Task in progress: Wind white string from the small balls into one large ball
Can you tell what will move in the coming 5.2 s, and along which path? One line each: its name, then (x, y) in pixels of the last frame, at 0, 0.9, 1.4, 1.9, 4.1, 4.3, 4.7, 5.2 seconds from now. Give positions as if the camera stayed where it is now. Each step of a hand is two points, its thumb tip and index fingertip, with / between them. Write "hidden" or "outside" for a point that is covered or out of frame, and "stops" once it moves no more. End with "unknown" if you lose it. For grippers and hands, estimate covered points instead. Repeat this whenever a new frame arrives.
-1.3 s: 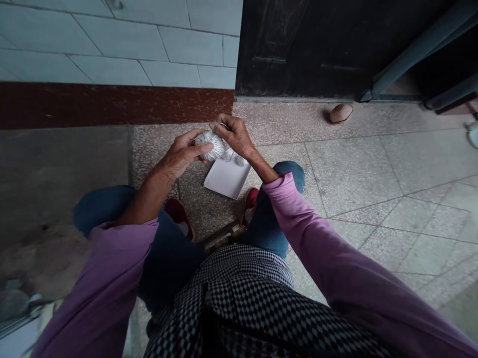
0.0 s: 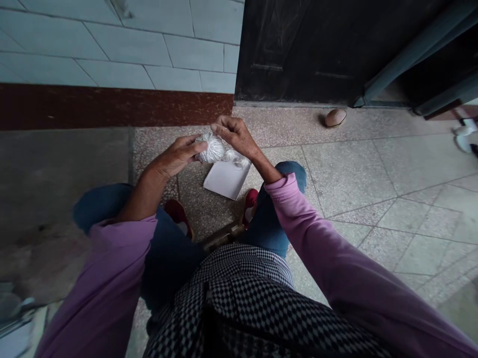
large white string ball: (211, 148) (171, 114) (196, 140) (200, 148) hidden (78, 109) (183, 126) (191, 136)
left hand: (211, 144)/(208, 145) (170, 107)/(169, 105) (209, 138)/(196, 132) (198, 140)/(202, 140) unknown
right hand: (193, 115)/(218, 135) (184, 141)/(207, 152) (194, 139)/(214, 147) (194, 117)/(216, 137) (250, 122)/(244, 127) unknown

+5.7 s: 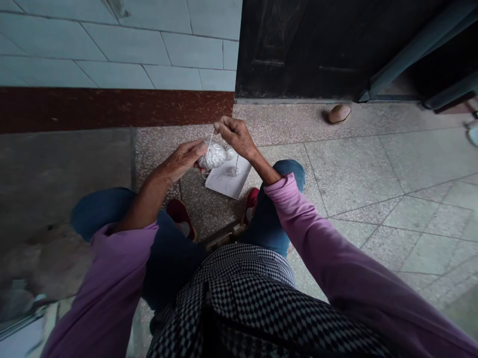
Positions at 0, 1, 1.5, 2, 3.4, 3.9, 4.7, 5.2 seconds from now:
large white string ball: (212, 155) (196, 136) (199, 140) (184, 134) (155, 114) (128, 92) (111, 85) outside
left hand: (214, 147)/(212, 151) (200, 130)/(200, 129) (201, 142)/(198, 138) (192, 133)/(182, 128) (148, 107)/(153, 110) (104, 64)/(128, 113) (92, 79)/(112, 84) outside
right hand: (197, 115)/(219, 135) (194, 122)/(205, 139) (192, 151)/(196, 140) (197, 158)/(199, 164) unknown

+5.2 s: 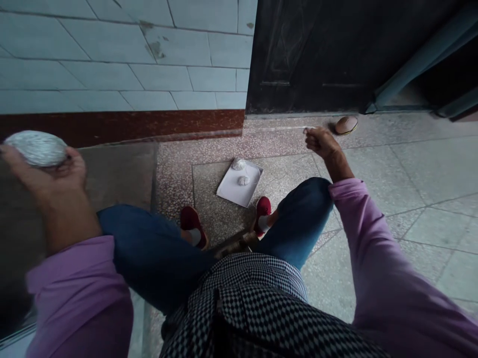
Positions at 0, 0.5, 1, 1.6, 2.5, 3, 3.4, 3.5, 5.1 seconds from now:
large white string ball: (36, 149) (140, 126) (196, 130) (211, 144) (202, 134) (216, 147) (217, 144) (213, 141) (151, 118)
left hand: (17, 105)/(40, 120) (127, 120)/(133, 120) (195, 123)/(195, 127) (219, 147)/(210, 138) (203, 132)/(196, 127) (220, 147)/(211, 138) (215, 146)/(212, 141) (213, 143)/(210, 137) (134, 114)/(142, 115)

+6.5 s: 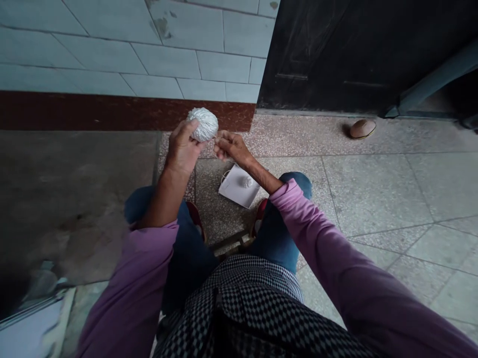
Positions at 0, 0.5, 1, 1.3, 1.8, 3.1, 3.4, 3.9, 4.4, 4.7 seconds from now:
large white string ball: (202, 125) (211, 140) (223, 149) (211, 134) (221, 151) (216, 134) (211, 138) (216, 142) (222, 147) (187, 121)
left hand: (197, 119)/(196, 122) (219, 141)/(210, 130) (223, 150)/(224, 143) (211, 135)/(209, 124) (227, 156)/(225, 139) (216, 140)/(203, 126) (215, 144)/(209, 132) unknown
right hand: (204, 134)/(212, 140) (205, 140)/(226, 151) (213, 127)/(234, 142) (210, 139)/(222, 152) (218, 133)/(235, 150) (206, 146)/(213, 138) (208, 153)/(215, 146) (219, 145)/(235, 155) (217, 127)/(232, 144) (213, 139)/(226, 152)

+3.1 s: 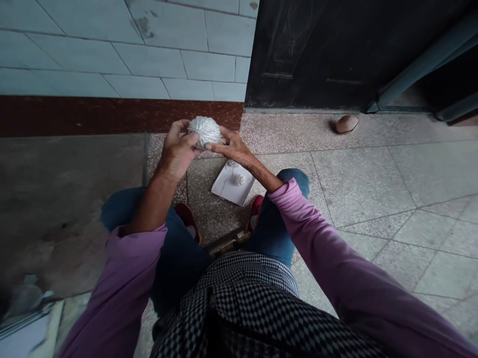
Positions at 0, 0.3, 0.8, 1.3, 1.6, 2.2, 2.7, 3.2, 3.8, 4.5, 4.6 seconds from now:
large white string ball: (204, 132) (199, 136) (204, 140) (210, 144) (173, 120) (1, 138) (55, 128) (188, 134) (212, 157) (196, 144) (194, 143)
right hand: (195, 144)/(202, 137) (198, 151)/(204, 144) (208, 142)/(224, 152) (204, 125)/(221, 142) (202, 137)/(216, 150) (264, 136)/(273, 141) (281, 141)/(276, 141) (187, 148)/(196, 156) (207, 133)/(220, 148) (204, 162)/(210, 169) (204, 167)/(210, 172)

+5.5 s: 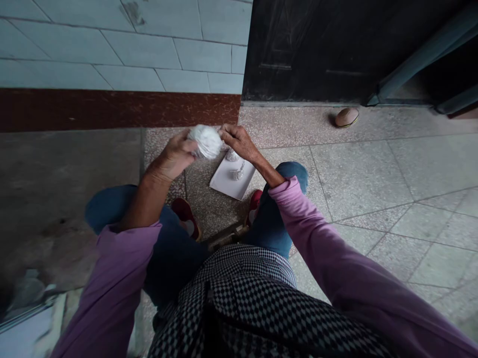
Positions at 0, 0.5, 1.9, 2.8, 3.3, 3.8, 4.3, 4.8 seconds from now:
large white string ball: (205, 142) (195, 136) hidden (95, 100) (187, 107) (215, 138) (200, 127) (200, 131)
left hand: (203, 143)/(202, 138) (207, 143)/(190, 130) unknown
right hand: (201, 131)/(222, 142) (193, 150)/(209, 159) (264, 118)/(276, 125) (283, 125)/(291, 129) (189, 134)/(206, 140) (208, 122)/(228, 130) (208, 129)/(223, 134) (198, 134)/(215, 147)

